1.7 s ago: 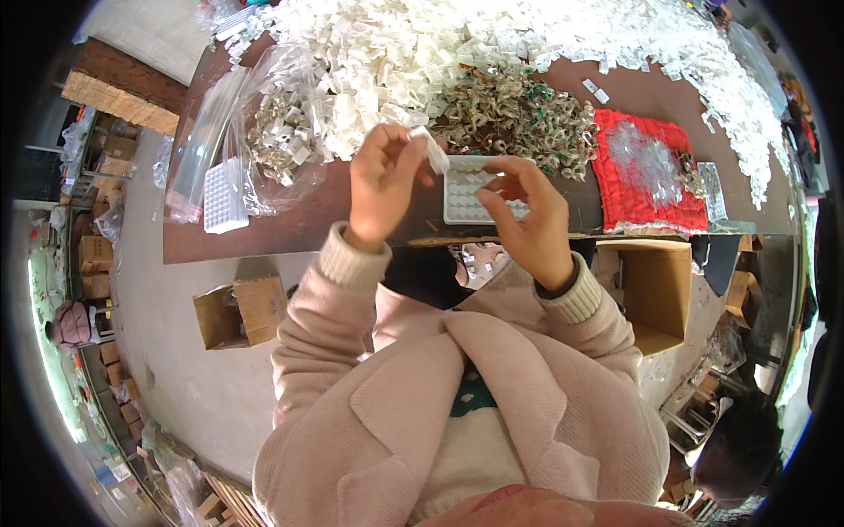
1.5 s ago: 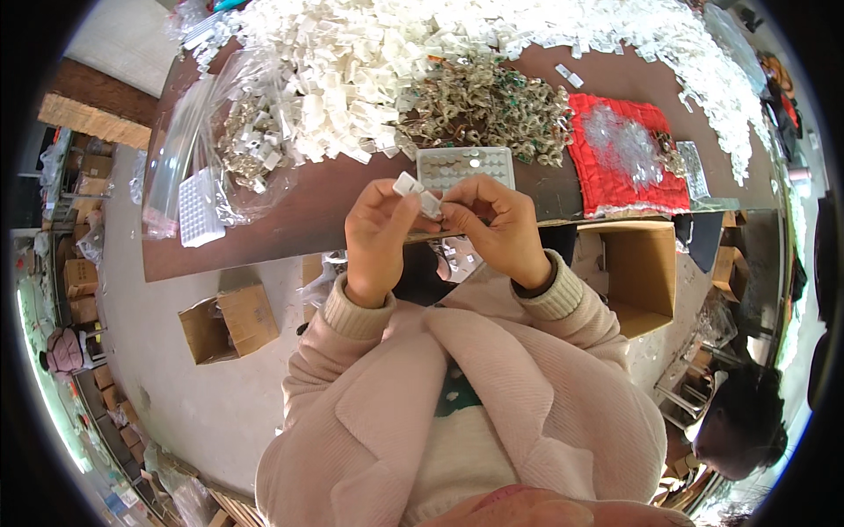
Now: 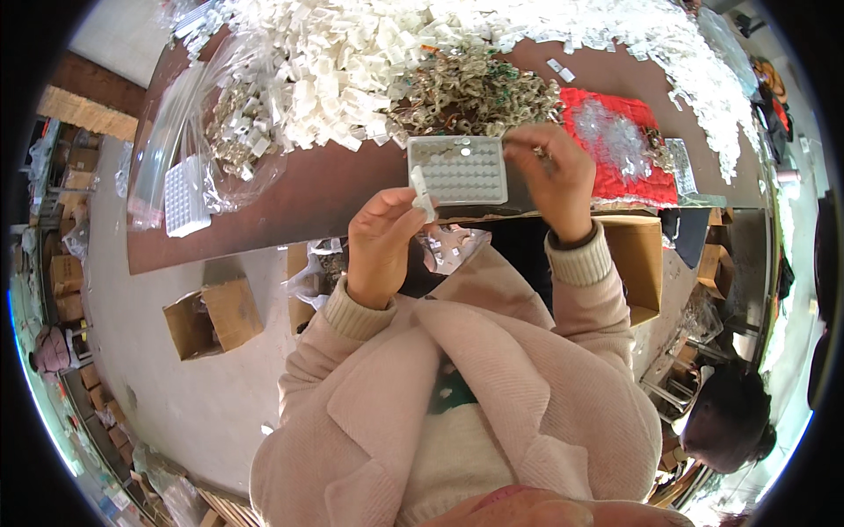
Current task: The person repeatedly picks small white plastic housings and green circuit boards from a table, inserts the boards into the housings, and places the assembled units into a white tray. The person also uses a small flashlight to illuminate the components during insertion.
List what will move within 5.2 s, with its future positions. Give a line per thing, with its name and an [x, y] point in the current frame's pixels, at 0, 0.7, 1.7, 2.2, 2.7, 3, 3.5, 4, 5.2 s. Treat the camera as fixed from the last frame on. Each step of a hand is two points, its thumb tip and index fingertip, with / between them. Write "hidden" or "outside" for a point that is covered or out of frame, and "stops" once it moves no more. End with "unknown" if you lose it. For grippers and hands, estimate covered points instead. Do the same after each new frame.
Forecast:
white hinged plastic housing: [422, 194] [421, 204] [398, 206] [397, 206] [397, 201] [392, 197] [384, 186] [395, 185] [422, 188]
green circuit board with coiled LED wire: [541, 154] [447, 219] [430, 217] [420, 227] [413, 229] [412, 232] [410, 230] [416, 230] [425, 235]
left hand: [415, 211]/[419, 189] [418, 230]/[413, 211] [410, 231]/[390, 217] [407, 233]/[386, 215] [402, 228]/[385, 214] [386, 219]/[381, 210] [379, 209]/[380, 199] [388, 204]/[383, 191] [410, 209]/[410, 195]
right hand: [515, 148]/[513, 136] [453, 226]/[447, 207] [439, 219]/[438, 208] [431, 238]/[424, 222] [430, 222]/[441, 209] [418, 225]/[437, 211] [448, 188]/[444, 172] [466, 156]/[465, 148] [439, 206]/[424, 194]

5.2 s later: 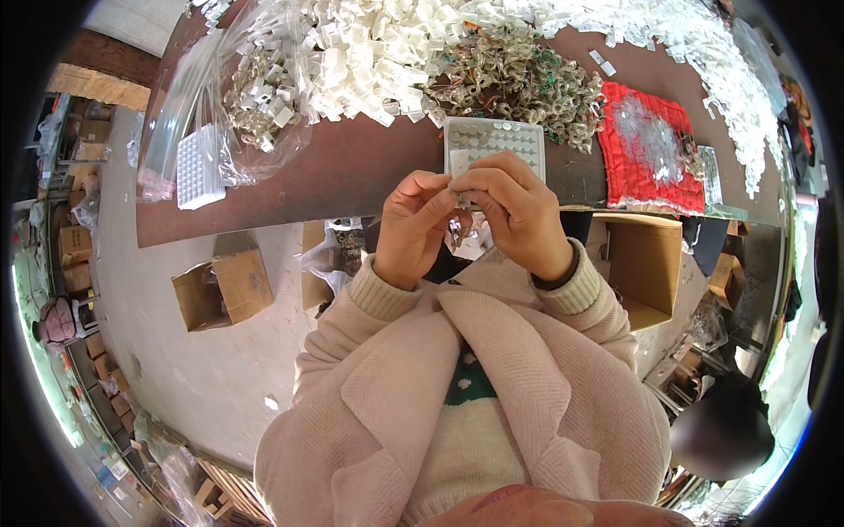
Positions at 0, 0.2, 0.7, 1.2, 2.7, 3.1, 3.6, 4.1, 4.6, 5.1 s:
white hinged plastic housing: [460, 173] [446, 170] [444, 169] [438, 172] [459, 206] [460, 199] [464, 199] [475, 204] [468, 205] [469, 209]
green circuit board with coiled LED wire: [459, 221] [451, 219] [451, 217] [448, 229] [467, 242] [473, 241] [473, 238] [470, 239] stops
left hand: [445, 193]/[446, 179] [431, 185]/[438, 172] [429, 183]/[433, 172] [424, 191]/[430, 181] [435, 193]/[448, 192] [439, 191]/[451, 191] [443, 186]/[458, 193] [453, 200]/[465, 183] [454, 209]/[456, 193] [452, 203]/[465, 188]
right hand: [477, 193]/[464, 180] [498, 160]/[493, 143] [482, 165]/[479, 155] [459, 206]/[452, 186] [504, 218]/[503, 188] [628, 157]/[630, 151] [621, 169]/[617, 157] [503, 199]/[501, 175] [493, 215]/[487, 196] [545, 156]/[547, 145]

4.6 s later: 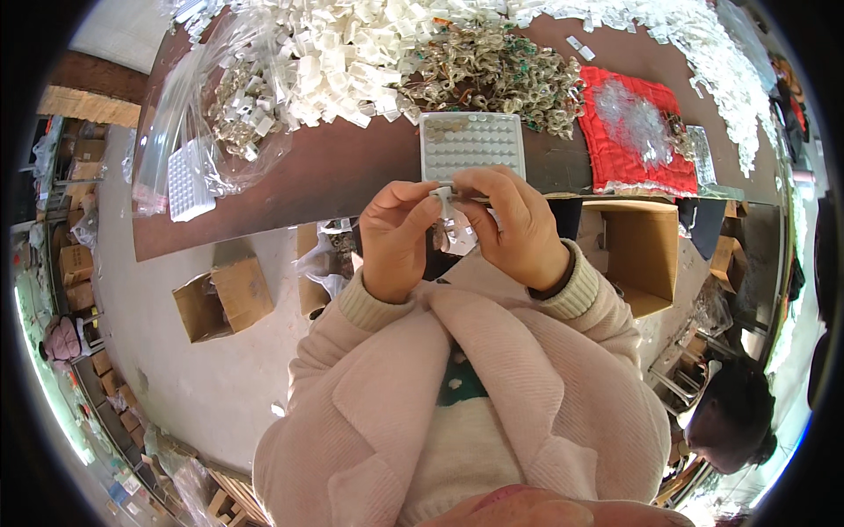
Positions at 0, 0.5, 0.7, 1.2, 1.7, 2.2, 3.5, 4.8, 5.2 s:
green circuit board with coiled LED wire: hidden hidden hidden [582, 86] [536, 116] [445, 183] [465, 176] [427, 191] [422, 199]
white hinged plastic housing: hidden hidden hidden hidden hidden hidden [328, 113] [406, 175] [400, 187]
left hand: [430, 204]/[431, 187] [429, 198]/[441, 182] [422, 190]/[445, 179] [429, 192]/[445, 182] [442, 183]/[453, 177] [432, 191]/[434, 178] [320, 122]/[320, 108] [410, 200]/[398, 182] [416, 212]/[391, 199]
right hand: [469, 207]/[460, 188] [522, 144]/[523, 133] [533, 120]/[533, 108] [572, 97]/[576, 86] [530, 125]/[535, 108] [458, 196]/[456, 177] [479, 180]/[478, 168] [447, 194]/[441, 181] [440, 209]/[430, 193]

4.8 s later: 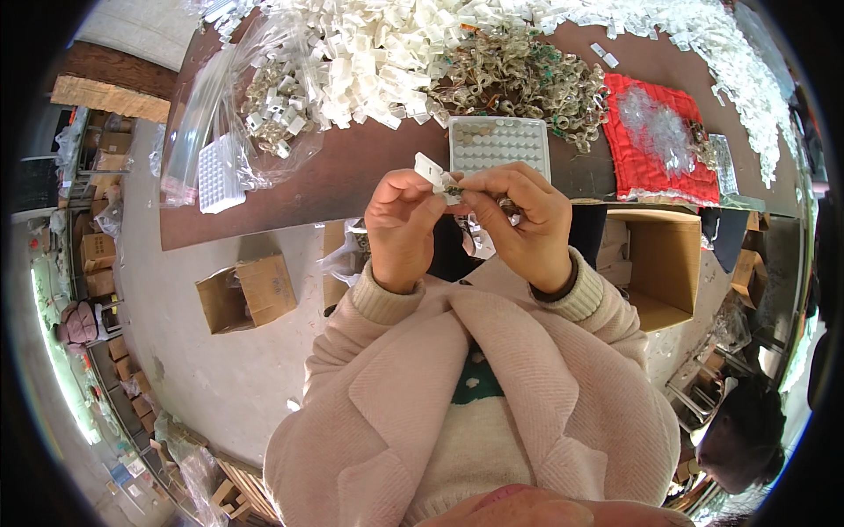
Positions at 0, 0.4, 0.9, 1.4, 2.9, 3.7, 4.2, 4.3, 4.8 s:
green circuit board with coiled LED wire: [455, 191] [450, 199] [446, 198] [437, 198] [430, 182] [428, 185] [426, 193] [427, 196] [420, 198]
white hinged plastic housing: [435, 175] [429, 187] [425, 180] [419, 178] [423, 163] [415, 165] [415, 174] [416, 177] [409, 179]
left hand: [438, 200]/[427, 182] [444, 211]/[420, 198] [439, 208]/[419, 197] [432, 206]/[415, 195] [421, 193]/[418, 176] [425, 198]/[411, 182] [414, 198]/[405, 191] stops
right hand: [474, 195]/[469, 182] [467, 209]/[458, 193] [465, 213]/[457, 192] [457, 217]/[449, 194] [453, 204]/[447, 183] [447, 211]/[442, 190] [448, 206]/[448, 177] [450, 202]/[453, 175] [439, 217]/[436, 198]

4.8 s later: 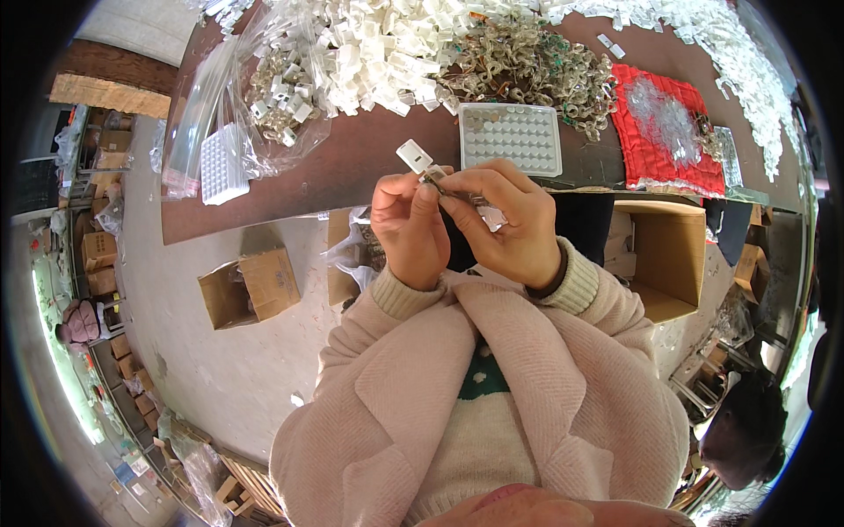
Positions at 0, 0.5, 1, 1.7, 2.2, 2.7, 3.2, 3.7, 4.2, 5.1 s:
green circuit board with coiled LED wire: [433, 183] [431, 188] [432, 199] [431, 202] [452, 198] [458, 197] [451, 186] [452, 189] [457, 189] [469, 198]
white hinged plastic housing: [421, 163] [421, 166] [423, 176] [421, 177] [445, 175] [443, 173] [404, 209] [402, 215] [397, 209] [407, 204]
left hand: [424, 190]/[415, 182] [417, 197]/[414, 185] [415, 209]/[417, 189] [419, 211]/[416, 194] [443, 203]/[434, 184] [439, 200]/[429, 181] [438, 193]/[444, 175] [434, 194]/[439, 179] [431, 187]/[438, 178] [450, 192]/[456, 188]
right hand: [452, 202]/[450, 182] [456, 202]/[454, 186] [452, 212]/[452, 192] [450, 217]/[452, 199] [472, 196]/[470, 188] [473, 196]/[470, 189] [476, 197]/[474, 184] [469, 201]/[469, 183] [469, 198]/[464, 179] [484, 214]/[486, 202]

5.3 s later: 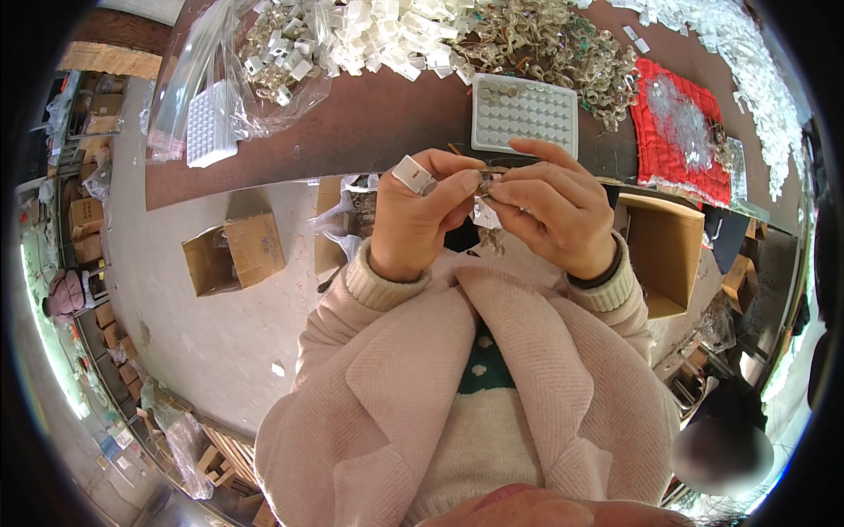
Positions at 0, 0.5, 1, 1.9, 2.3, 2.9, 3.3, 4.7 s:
green circuit board with coiled LED wire: [487, 180] [484, 176] [469, 165] [470, 175] [493, 160] [466, 169] [456, 176] [461, 178]
white hinged plastic housing: [417, 178] [413, 178] [404, 182] [445, 170] [448, 157] [438, 161] [433, 156] [421, 134]
left hand: [465, 172]/[471, 168] [460, 168]/[467, 164] [451, 161]/[449, 154] [468, 183]/[477, 135] [457, 181]/[454, 152] [459, 183]/[445, 158] [449, 186]/[423, 165] [420, 158]/[412, 148]
right hand: [492, 201]/[504, 191] [498, 186]/[503, 177] [492, 189]/[483, 159] [490, 184]/[485, 164] [504, 176]/[502, 156] [484, 173]/[483, 159] [475, 192]/[470, 172] [474, 181]/[476, 154]

